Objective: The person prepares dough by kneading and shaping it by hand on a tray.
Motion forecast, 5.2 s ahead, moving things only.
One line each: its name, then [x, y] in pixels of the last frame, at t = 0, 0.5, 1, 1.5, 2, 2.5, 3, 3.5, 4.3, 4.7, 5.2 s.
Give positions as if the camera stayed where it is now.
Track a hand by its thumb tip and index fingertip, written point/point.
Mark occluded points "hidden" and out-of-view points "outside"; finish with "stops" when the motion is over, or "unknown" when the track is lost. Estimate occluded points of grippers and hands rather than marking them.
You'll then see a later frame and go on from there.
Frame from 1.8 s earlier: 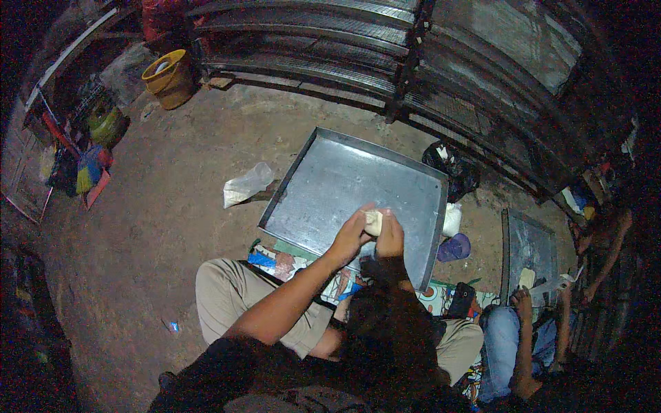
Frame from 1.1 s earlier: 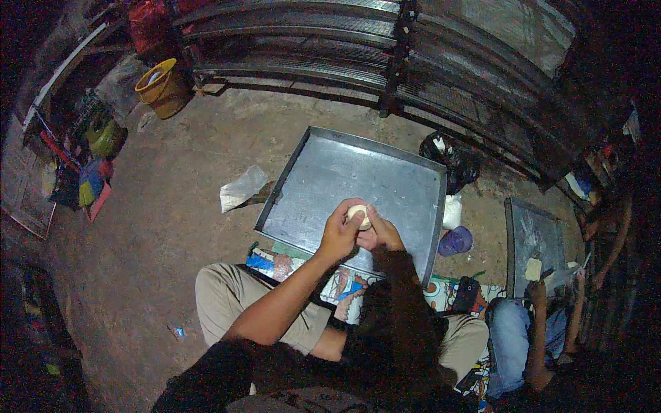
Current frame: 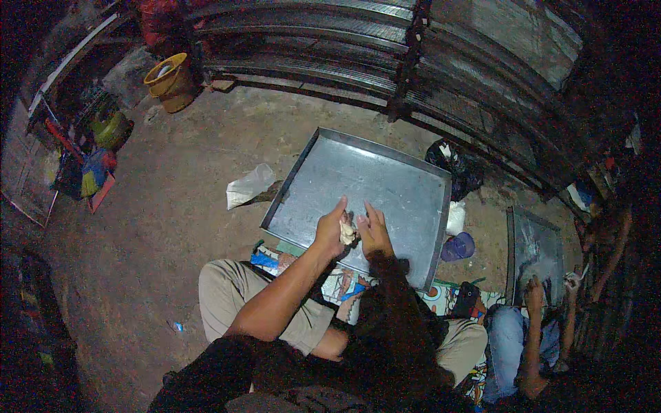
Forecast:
pale dough ball: [348, 233] [346, 225] [363, 233] [352, 222] [354, 231] [352, 229] [377, 228] [364, 234] [381, 232] [362, 228] [369, 230]
left hand: [343, 199]/[344, 218] [329, 202]/[347, 212] [364, 213]/[372, 228] [348, 204]/[362, 213] [342, 205]/[371, 218] [348, 207]/[360, 218] [370, 219]/[377, 204] [381, 233]/[374, 225] [393, 246]/[371, 200] [350, 208]/[379, 216] [342, 206]/[360, 220]
right hand: [358, 220]/[366, 203] [343, 231]/[353, 204] [373, 216]/[369, 211] [347, 238]/[358, 205] [356, 223]/[359, 219] [341, 236]/[358, 207] [370, 220]/[365, 222] [389, 212]/[362, 218] [392, 212]/[378, 214] [367, 215]/[375, 202] [344, 228]/[355, 204]

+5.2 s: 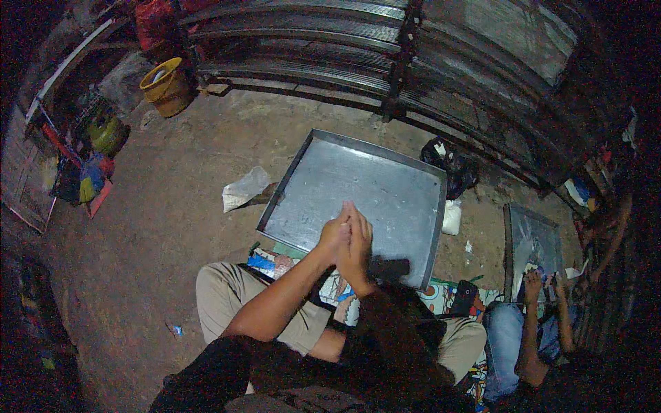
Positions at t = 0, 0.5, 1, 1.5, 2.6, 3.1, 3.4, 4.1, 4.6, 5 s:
pale dough ball: [366, 231] [372, 233] [369, 234] [341, 220] [374, 238] [347, 224] [354, 229] [353, 218] [350, 216] [372, 222]
left hand: [340, 207]/[357, 221] [372, 231]/[361, 209] [377, 244]/[375, 217] [334, 204]/[345, 215] [383, 258]/[375, 214] [344, 209]/[354, 206] [350, 206]/[363, 195] [362, 211]/[371, 218] [343, 201]/[356, 205] [364, 216]/[378, 207]
right hand: [341, 229]/[352, 205] [359, 224]/[362, 223] [391, 212]/[365, 215] [346, 226]/[356, 212] [383, 211]/[373, 223] [353, 224]/[350, 214] [358, 225]/[357, 213] [358, 228]/[366, 210] [344, 230]/[362, 202] [369, 220]/[372, 213]

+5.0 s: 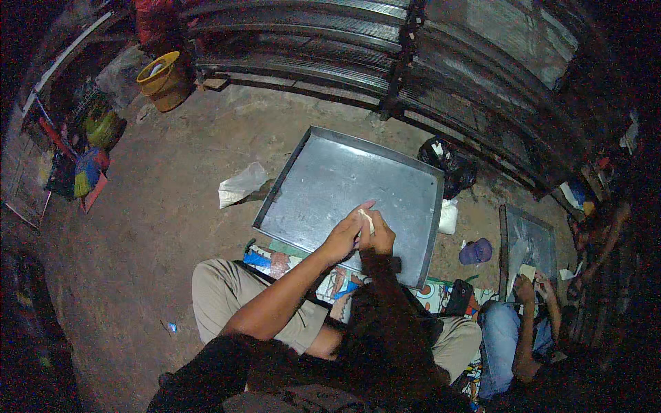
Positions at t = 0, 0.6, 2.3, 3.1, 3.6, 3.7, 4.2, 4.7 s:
pale dough ball: [367, 220] [355, 225] [346, 224] [358, 212] [359, 215] [359, 215] [358, 231] [339, 232]
left hand: [359, 213]/[373, 205] [363, 220]/[363, 216] [346, 208]/[356, 214] [361, 216]/[362, 206] [357, 214]/[362, 202] [358, 218]/[360, 200] [344, 207]/[367, 211] [329, 191]/[332, 215]
right hand: [364, 217]/[367, 211] [367, 217]/[372, 205] [348, 221]/[359, 198] [372, 212]/[366, 206] [369, 213]/[368, 197] [364, 216]/[364, 202] [357, 224]/[349, 228] [329, 241]/[339, 239]

